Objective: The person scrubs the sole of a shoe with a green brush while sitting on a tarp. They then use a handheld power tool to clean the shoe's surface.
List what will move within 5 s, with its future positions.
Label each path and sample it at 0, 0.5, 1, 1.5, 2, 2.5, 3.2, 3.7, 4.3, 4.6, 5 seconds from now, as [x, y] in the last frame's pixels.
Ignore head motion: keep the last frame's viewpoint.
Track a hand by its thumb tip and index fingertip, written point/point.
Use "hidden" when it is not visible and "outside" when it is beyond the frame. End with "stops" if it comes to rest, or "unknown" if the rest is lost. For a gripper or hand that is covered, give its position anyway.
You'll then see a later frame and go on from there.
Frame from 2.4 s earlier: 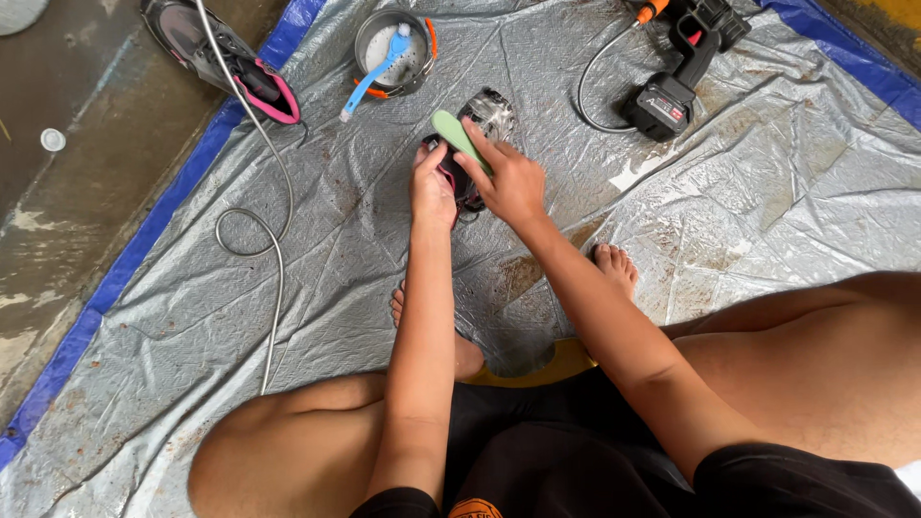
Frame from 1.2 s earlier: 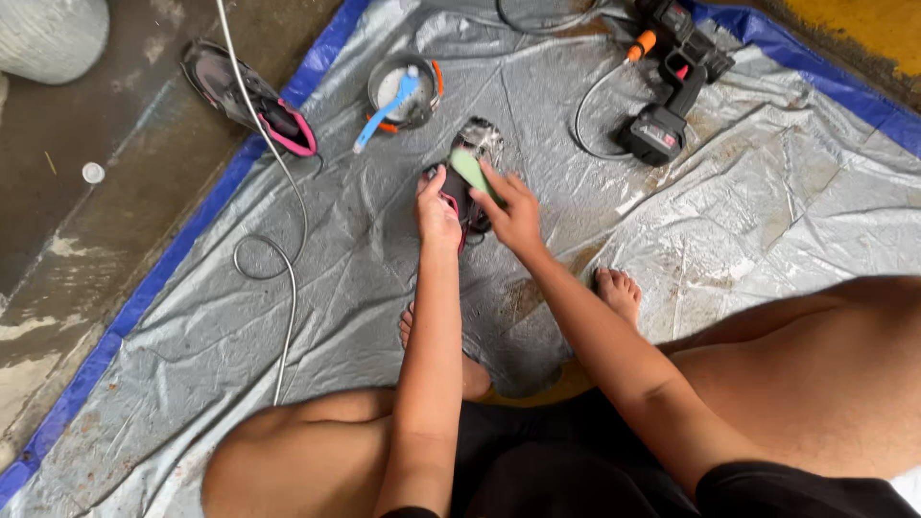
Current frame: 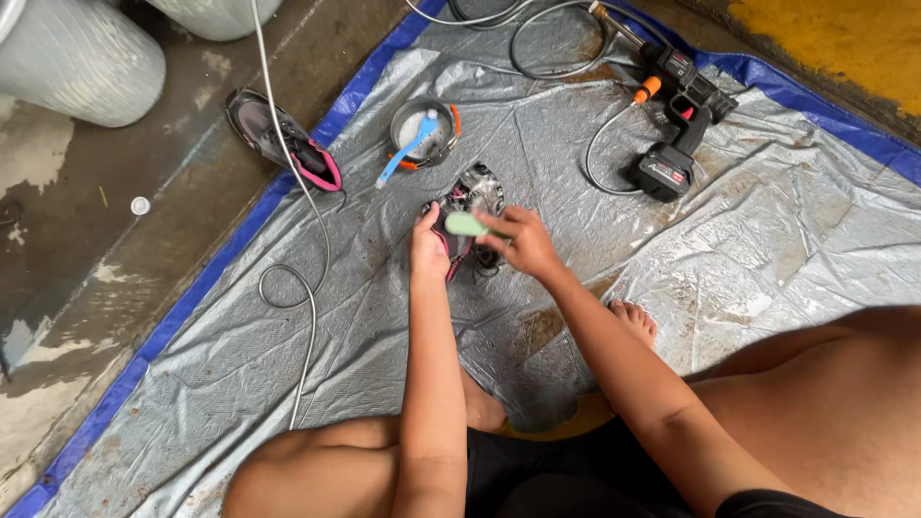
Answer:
green scrub brush: [473, 224] [476, 190] [489, 174] [486, 181] [488, 227] [483, 213] [478, 276] [493, 250] [483, 248] [488, 266] [489, 226]
left hand: [438, 199]/[439, 198] [449, 190]/[445, 188] [454, 192]/[454, 191] [445, 201]/[448, 202] [422, 203]/[423, 206] [418, 210]/[424, 213] [413, 214]/[412, 219] [410, 216]/[412, 224] [443, 208]/[430, 208] stops
right hand: [476, 239]/[474, 217] [476, 203]/[482, 178] [485, 192]/[495, 164] [490, 198]/[485, 175] [490, 240]/[483, 212] [484, 228]/[476, 200] [480, 278]/[472, 268] [500, 250]/[492, 242] [488, 245]/[481, 242] [489, 262]/[482, 259] [498, 221]/[496, 215]

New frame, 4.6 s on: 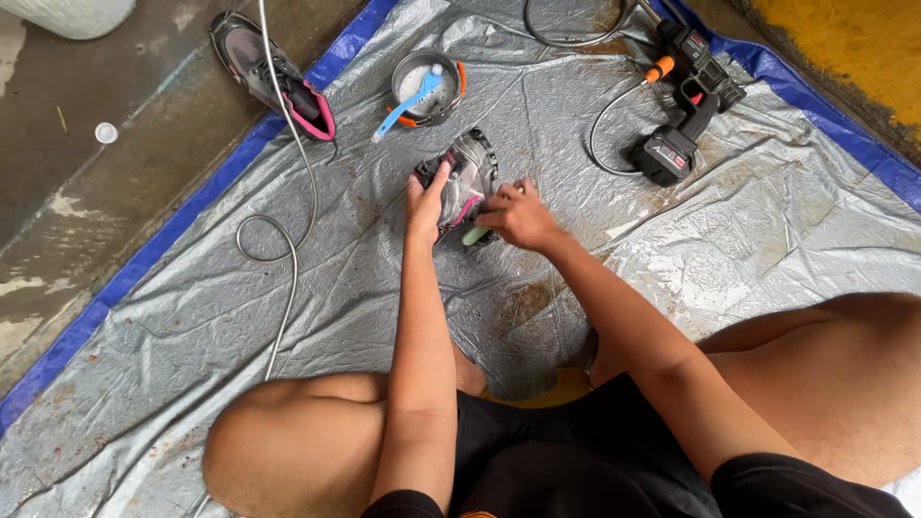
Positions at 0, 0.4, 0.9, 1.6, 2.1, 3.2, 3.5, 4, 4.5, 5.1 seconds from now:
soapy grey and pink shoe: [459, 181] [459, 185] [457, 191] [466, 204] [468, 166] [462, 187] [457, 192] [458, 194] [462, 195] [462, 204]
green scrub brush: [482, 230] [488, 189] [497, 217] [504, 177] [506, 144] [516, 187] [480, 173] [493, 199] [486, 196] [463, 194]
left hand: [448, 165]/[437, 171] [444, 165]/[432, 169] [454, 166]/[434, 174] [463, 167]/[443, 174] [482, 189]/[441, 175] [474, 192]/[422, 160] [461, 176]/[407, 169] [457, 218]/[429, 179] [471, 227]/[448, 175] [468, 231]/[457, 182]
right hand: [483, 226]/[476, 222] [497, 185]/[496, 178] [503, 210]/[497, 208] [508, 183]/[508, 171] [514, 142]/[504, 150] [524, 183]/[529, 211] [478, 175]/[493, 199] [495, 192]/[504, 220] [486, 192]/[504, 216] [455, 192]/[471, 200]

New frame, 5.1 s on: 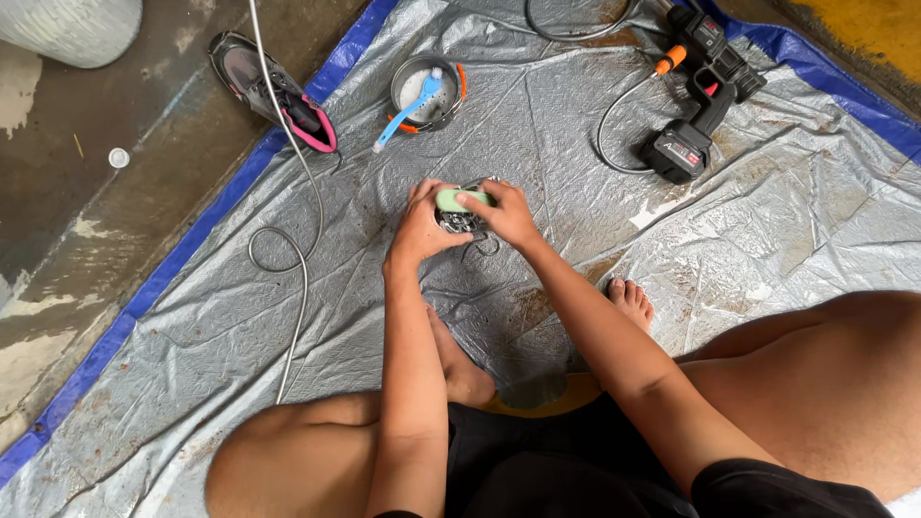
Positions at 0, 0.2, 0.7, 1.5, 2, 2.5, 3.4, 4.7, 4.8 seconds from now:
green scrub brush: [465, 201] [487, 198] [483, 214] [507, 206] [510, 196] [468, 213] [533, 185] [459, 177] [460, 176]
left hand: [472, 239]/[458, 190] [466, 242]/[453, 192] [448, 235]/[431, 189] [449, 254]/[431, 208] [461, 252]/[444, 213] [461, 253]/[449, 209] [484, 251]/[452, 197] [465, 200]/[445, 159] [466, 200]/[446, 161]
right hand: [457, 200]/[474, 206] [476, 193]/[501, 211] [472, 218]/[494, 229] [500, 205]/[523, 219] [505, 204]/[510, 190] [467, 219]/[469, 205] [509, 199]/[519, 192] [462, 188]/[459, 167] [463, 189]/[460, 163]

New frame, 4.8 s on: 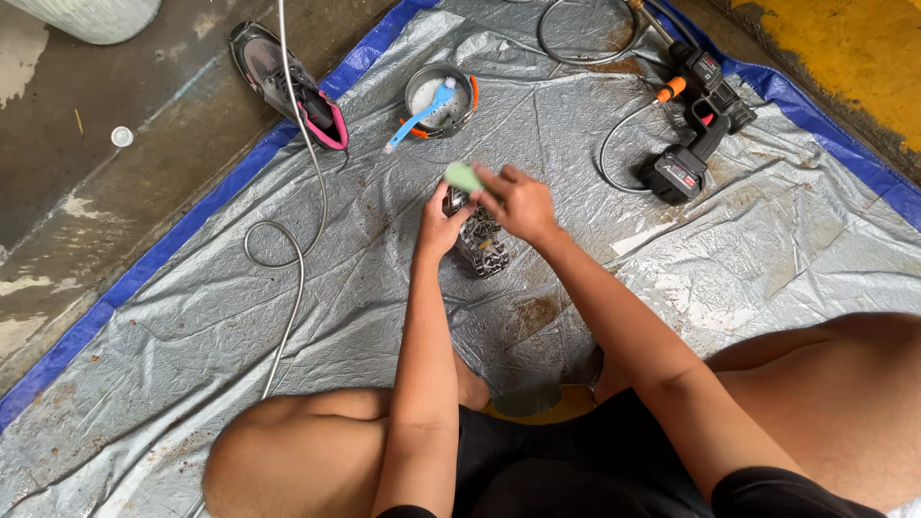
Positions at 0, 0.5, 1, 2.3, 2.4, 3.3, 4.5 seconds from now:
green scrub brush: [472, 181] [471, 209] [480, 193] [485, 199] [467, 211] [531, 182] [476, 193]
left hand: [474, 207]/[457, 168] [471, 208]/[453, 164] [471, 206]/[456, 161] [484, 215]/[466, 162] [484, 220]/[466, 166] [476, 203]/[454, 176] [456, 183]/[461, 170]
right hand: [474, 194]/[473, 170] [471, 216]/[465, 195] [482, 200]/[476, 184] [491, 197]/[489, 185] [468, 207]/[464, 200] [501, 204]/[507, 199] [482, 198]/[480, 175]

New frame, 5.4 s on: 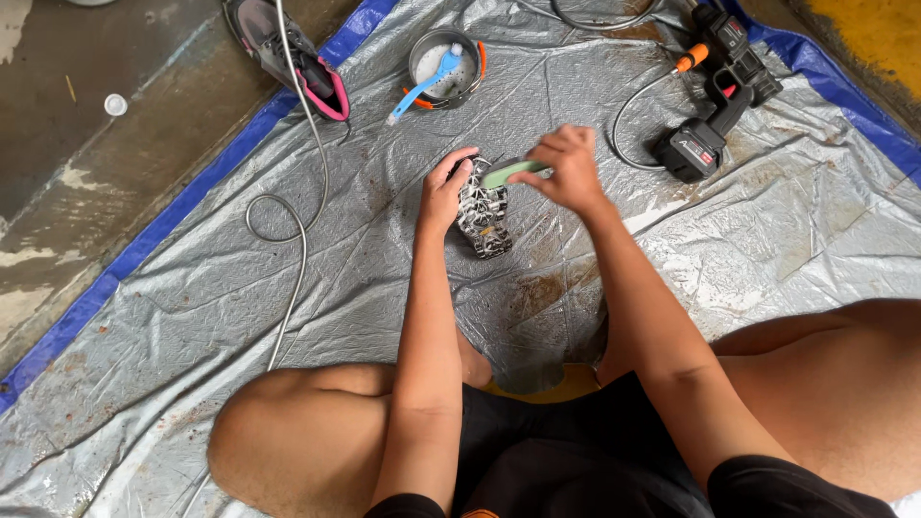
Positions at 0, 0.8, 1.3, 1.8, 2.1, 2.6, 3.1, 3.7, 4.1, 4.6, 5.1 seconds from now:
green scrub brush: [512, 173] [527, 174] [518, 177] [488, 204] [491, 199] [477, 225] [522, 181] [480, 220] [483, 216] [481, 223] [482, 210]
left hand: [467, 163]/[476, 149] [482, 164]/[491, 151] [483, 165]/[491, 151] [487, 163]/[493, 150] [491, 162]/[494, 150] [489, 165]/[494, 152] [487, 166]/[491, 154] [487, 162]/[495, 152] [488, 163]/[494, 152] [480, 166]/[487, 155] [479, 166]/[487, 153]
right hand: [507, 178]/[527, 163] [520, 172]/[543, 173] [514, 175]/[535, 172] [470, 205]/[499, 192] [479, 203]/[510, 183] [465, 226]/[491, 206] [516, 178]/[548, 162] [471, 219]/[497, 199] [473, 216]/[500, 195] [483, 227]/[492, 204] [482, 211]/[497, 194]

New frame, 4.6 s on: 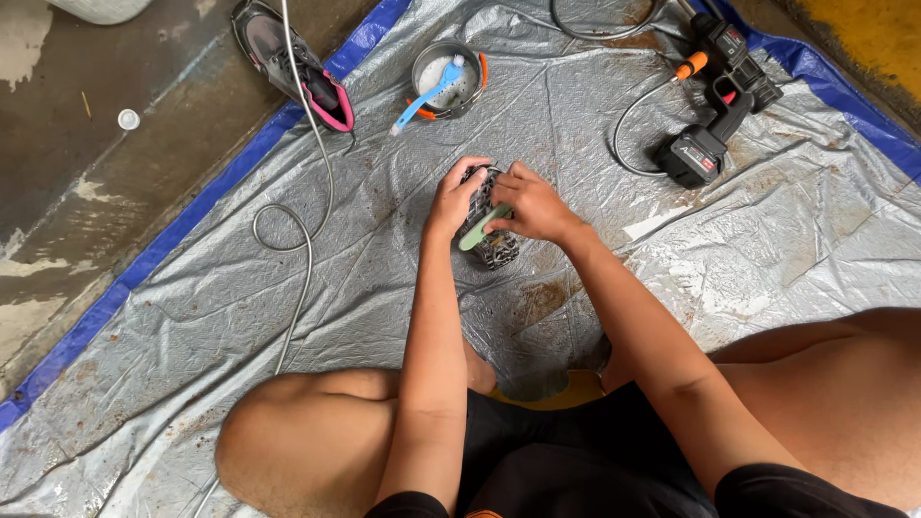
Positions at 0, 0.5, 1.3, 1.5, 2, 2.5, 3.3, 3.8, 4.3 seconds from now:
green scrub brush: [485, 227] [487, 215] [541, 176] [513, 197] [514, 200] [535, 189] [523, 194] [522, 193] [499, 200]
left hand: [484, 171]/[491, 160] [484, 171]/[491, 159] [486, 172]/[492, 161] [488, 174]/[486, 161] [485, 175]/[478, 162] [481, 175]/[474, 161] [475, 173]/[469, 161] [485, 172]/[477, 163] [484, 173]/[478, 162]
right hand: [488, 232]/[496, 209] [486, 216]/[502, 199] [543, 181]/[561, 170] [515, 205]/[528, 191] [513, 203]/[526, 195] [535, 190]/[547, 185] [525, 201]/[538, 191] [522, 199]/[536, 190] [496, 199]/[511, 203]

